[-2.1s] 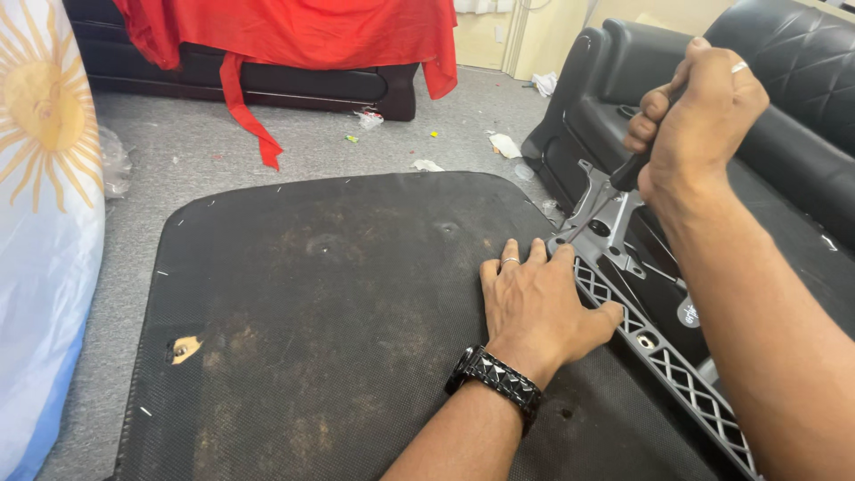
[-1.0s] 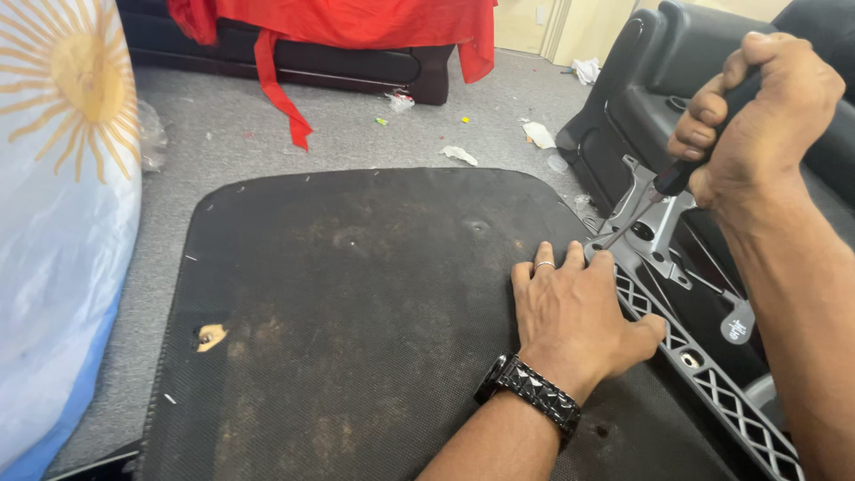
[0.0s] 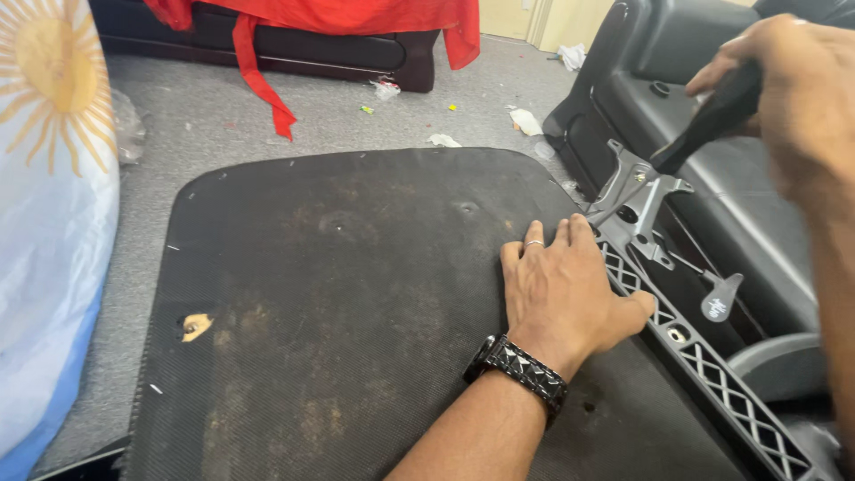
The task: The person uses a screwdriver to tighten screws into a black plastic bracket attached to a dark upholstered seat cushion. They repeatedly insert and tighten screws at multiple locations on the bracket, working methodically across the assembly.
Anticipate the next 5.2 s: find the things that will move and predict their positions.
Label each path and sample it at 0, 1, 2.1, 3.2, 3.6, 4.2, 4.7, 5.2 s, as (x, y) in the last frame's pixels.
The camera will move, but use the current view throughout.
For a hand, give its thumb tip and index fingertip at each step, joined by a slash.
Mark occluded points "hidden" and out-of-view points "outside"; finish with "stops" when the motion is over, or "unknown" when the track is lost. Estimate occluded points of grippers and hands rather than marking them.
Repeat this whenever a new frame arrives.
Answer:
black-handled screwdriver: (672, 156) (657, 158) (669, 163) (669, 152) (668, 156) (662, 144) (650, 138) (657, 139)
right hand: (754, 46)/(721, 74) (720, 31)/(714, 83) (775, 25)/(752, 73) (766, 44)/(744, 74) (757, 40)/(745, 97) (738, 36)/(729, 47) (708, 30)/(694, 36) (698, 69)/(727, 36)

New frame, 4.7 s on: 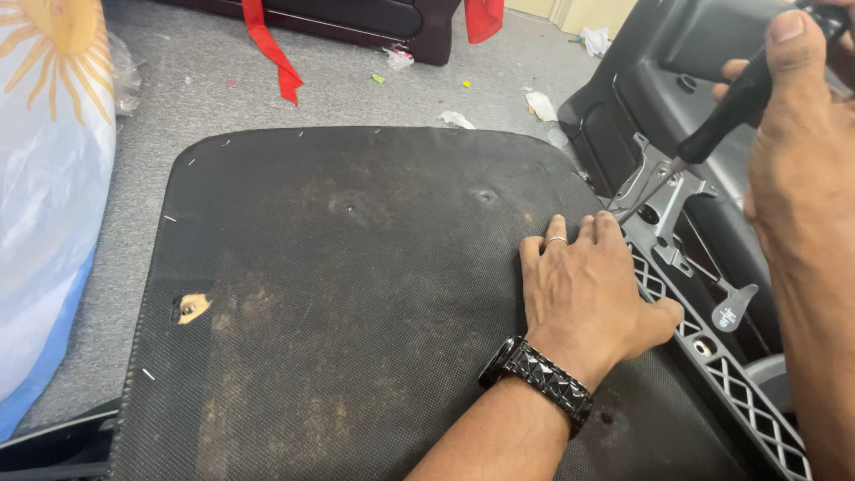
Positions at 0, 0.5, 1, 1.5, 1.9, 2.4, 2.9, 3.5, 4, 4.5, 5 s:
black-handled screwdriver: (699, 144) (706, 146) (702, 146) (703, 148) (707, 150) (706, 149) (723, 156) (712, 154) (712, 148) (708, 156) (709, 148)
left hand: (660, 305)/(594, 213) (655, 303)/(610, 228) outside/(787, 420) outside/(742, 429) (782, 411)/(714, 349) (679, 311)/(624, 262) (662, 303)/(601, 235) (621, 253)/(602, 252) (625, 225)/(604, 211) (620, 223)/(606, 216) (615, 222)/(605, 218)
right hand: (789, 29)/(765, 35) (767, 73)/(805, 38) (749, 65)/(794, 24) (785, 70)/(833, 30) (777, 67)/(835, 27) (769, 69)/(823, 20) (790, 78)/(839, 37) (796, 78)/(819, 41) (803, 63)/(819, 31) (782, 85)/(819, 49) (801, 81)/(809, 43)

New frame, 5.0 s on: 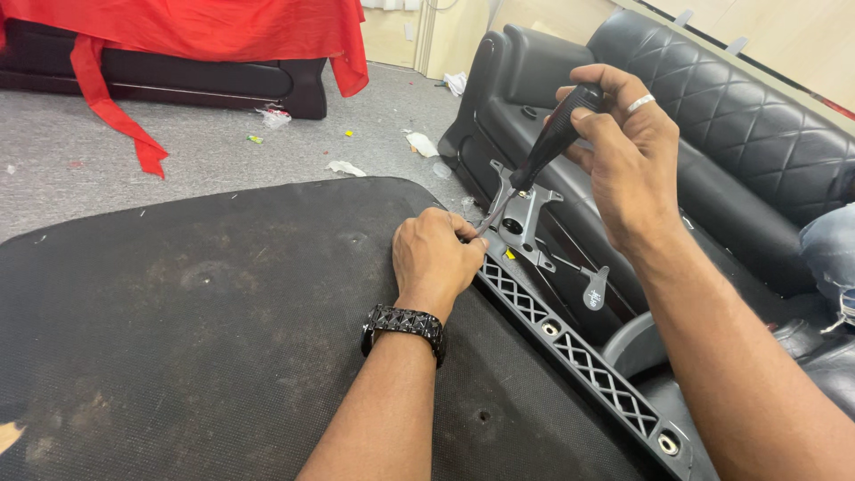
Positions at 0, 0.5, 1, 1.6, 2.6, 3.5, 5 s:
right hand: (575, 110)/(574, 81) (566, 104)/(573, 68) (557, 97)/(571, 56) (569, 97)/(565, 66) (571, 83)/(578, 48) (562, 84)/(567, 57) (581, 92)/(572, 61)

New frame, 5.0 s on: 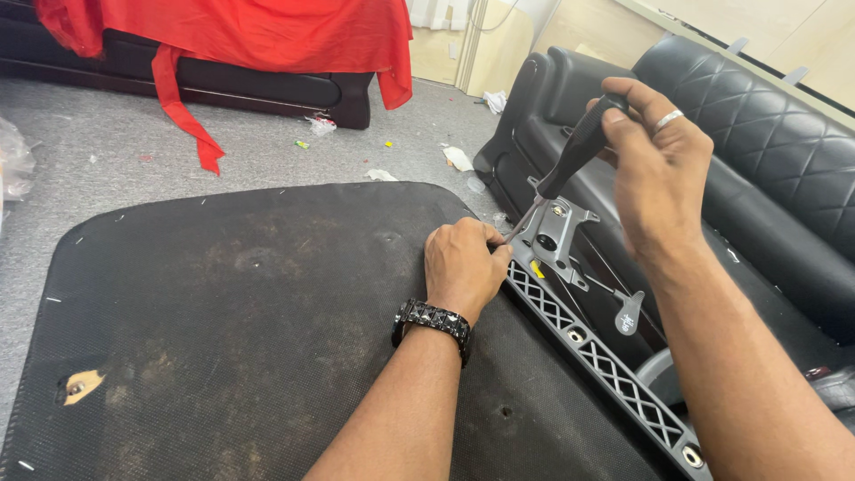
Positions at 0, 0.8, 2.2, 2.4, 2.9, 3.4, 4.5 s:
right hand: (613, 113)/(605, 84) (574, 109)/(586, 90) (596, 114)/(605, 84) (605, 113)/(607, 81) (612, 113)/(608, 86) (611, 119)/(612, 88) (618, 140)/(637, 102)

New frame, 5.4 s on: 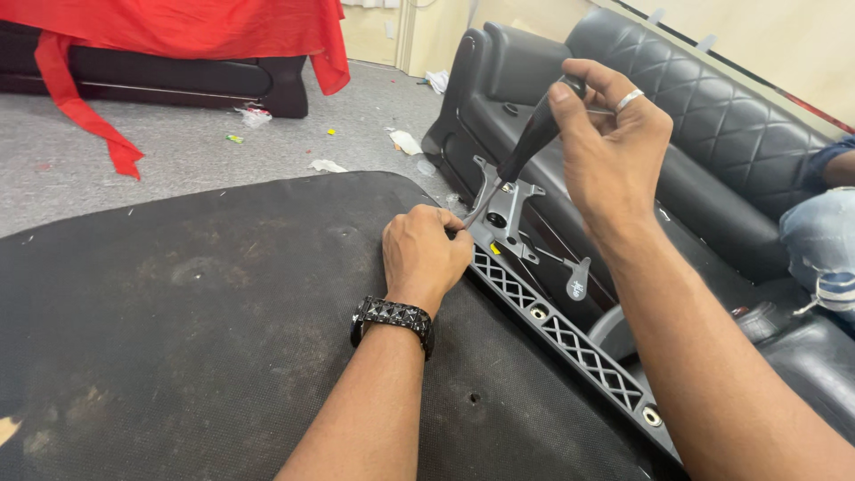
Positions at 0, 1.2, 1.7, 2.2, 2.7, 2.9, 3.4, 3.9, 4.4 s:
black-handled screwdriver: (516, 160) (500, 155) stops
right hand: (554, 86)/(561, 63) (523, 72)/(532, 54) (543, 73)/(539, 49) (543, 81)/(539, 51) (526, 71)/(535, 46) (522, 62)/(534, 35) (548, 79)/(542, 55) (522, 73)/(536, 47) (517, 76)/(534, 46)

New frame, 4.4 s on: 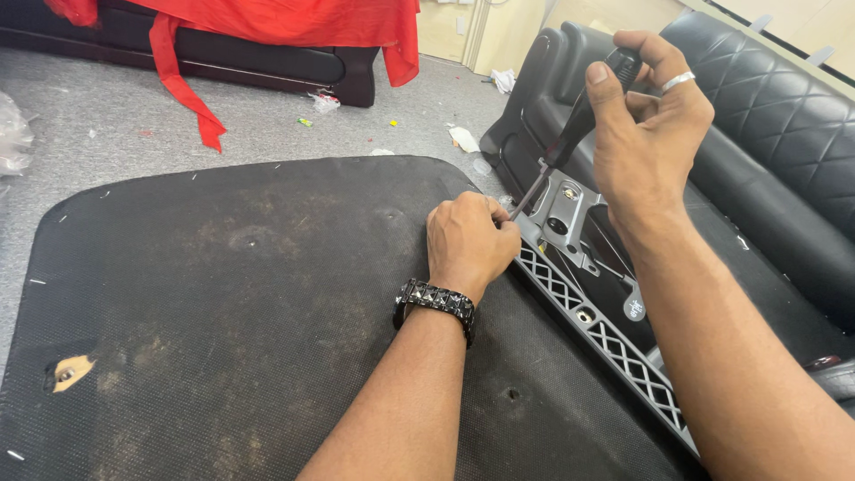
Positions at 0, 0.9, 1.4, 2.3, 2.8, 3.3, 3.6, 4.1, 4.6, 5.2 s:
black-handled screwdriver: (562, 150) (567, 151) (580, 159) (596, 164) (597, 162) (600, 166) (606, 165) (602, 165) stops
left hand: (504, 224)/(509, 224) (515, 222)/(509, 216) (517, 226)/(512, 219) (529, 234)/(519, 224) stops
right hand: (593, 69)/(615, 37) (599, 91)/(628, 39) (615, 106)/(655, 55) (629, 116)/(685, 67) (615, 105)/(665, 57) (655, 116)/(672, 73) (645, 106)/(675, 71) (643, 116)/(671, 84) (631, 105)/(674, 66) (643, 96)/(677, 60)

